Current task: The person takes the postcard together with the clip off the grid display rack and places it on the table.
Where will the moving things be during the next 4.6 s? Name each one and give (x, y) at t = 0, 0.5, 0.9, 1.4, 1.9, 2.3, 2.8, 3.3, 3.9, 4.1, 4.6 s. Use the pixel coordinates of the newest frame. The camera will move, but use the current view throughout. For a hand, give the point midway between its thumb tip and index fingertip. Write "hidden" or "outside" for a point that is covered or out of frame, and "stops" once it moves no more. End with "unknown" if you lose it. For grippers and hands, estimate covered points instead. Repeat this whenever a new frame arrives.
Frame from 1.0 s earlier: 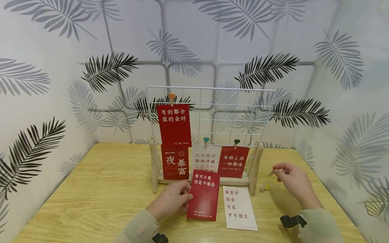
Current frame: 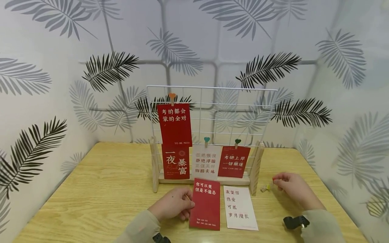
wooden clip with red heart: (273, 182) (271, 188) (270, 188) (269, 190) (270, 190) (270, 191) (270, 191) (270, 191) hidden hidden hidden
left hand: (195, 197) (195, 199) (195, 199) (195, 198) (195, 196) (196, 195) (197, 192) (196, 189) (195, 186) stops
right hand: (268, 176) (267, 180) (266, 181) (265, 181) (265, 178) (266, 172) (259, 167) (253, 168) (246, 170) (245, 170) (239, 170)

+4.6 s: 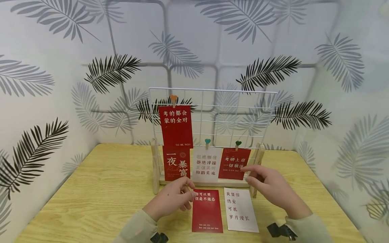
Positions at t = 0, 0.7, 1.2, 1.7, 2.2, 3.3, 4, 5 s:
left hand: (197, 186) (195, 181) (192, 178) (189, 174) (184, 169) (174, 158) (169, 149) (165, 135)
right hand: (240, 171) (235, 165) (231, 157) (228, 151) (223, 143) (211, 132) (203, 126) (189, 112)

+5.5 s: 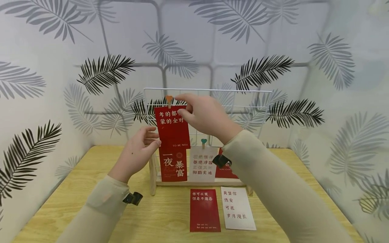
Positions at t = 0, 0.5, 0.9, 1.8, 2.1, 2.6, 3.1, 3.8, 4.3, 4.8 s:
right hand: (179, 106) (175, 103) (173, 101) (171, 104) stops

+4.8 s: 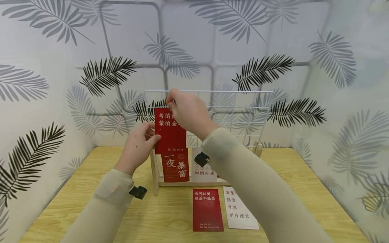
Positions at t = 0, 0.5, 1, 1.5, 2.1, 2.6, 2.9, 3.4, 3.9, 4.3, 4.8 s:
red postcard reading 考的都会 蒙的全对: (170, 130) (169, 132) (169, 133) (171, 135) (172, 143) (171, 149) (170, 151) (170, 155) (170, 162) (171, 165) (170, 172)
wooden clip with orange heart: (168, 101) (169, 101) (174, 102) (180, 104) (190, 110) (199, 117) (203, 120) (209, 124) (216, 130) (224, 133) (235, 141)
left hand: (164, 131) (163, 133) (163, 134) (164, 135) (165, 143) (164, 149) (164, 151) (163, 155) (163, 162) (163, 165) (164, 171)
right hand: (171, 105) (173, 103) (177, 103) (182, 104) (192, 109) (199, 116) (204, 119) (209, 122) (216, 128) (223, 130) (232, 138)

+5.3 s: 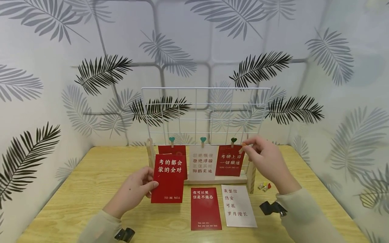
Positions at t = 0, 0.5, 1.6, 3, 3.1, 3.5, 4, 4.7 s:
red postcard reading 考的都会 蒙的全对: (168, 179) (168, 185) (168, 197) (168, 208) stops
wooden clip with orange heart: (243, 148) (254, 154) (268, 174) (272, 191) stops
left hand: (162, 176) (162, 182) (163, 192) (162, 198) (161, 197) (166, 189) (170, 184) (174, 179)
right hand: (240, 144) (249, 151) (262, 167) (267, 182) (266, 182) (266, 179) (263, 171) (255, 164)

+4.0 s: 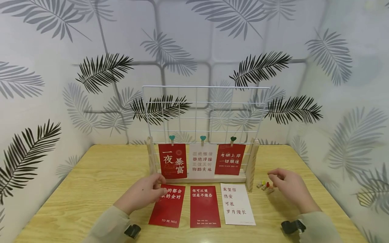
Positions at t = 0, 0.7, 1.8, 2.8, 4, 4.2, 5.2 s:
left hand: (170, 182) (174, 177) (184, 171) (197, 167) (215, 166) stops
right hand: (262, 170) (254, 163) (243, 156) (236, 143) (228, 135) stops

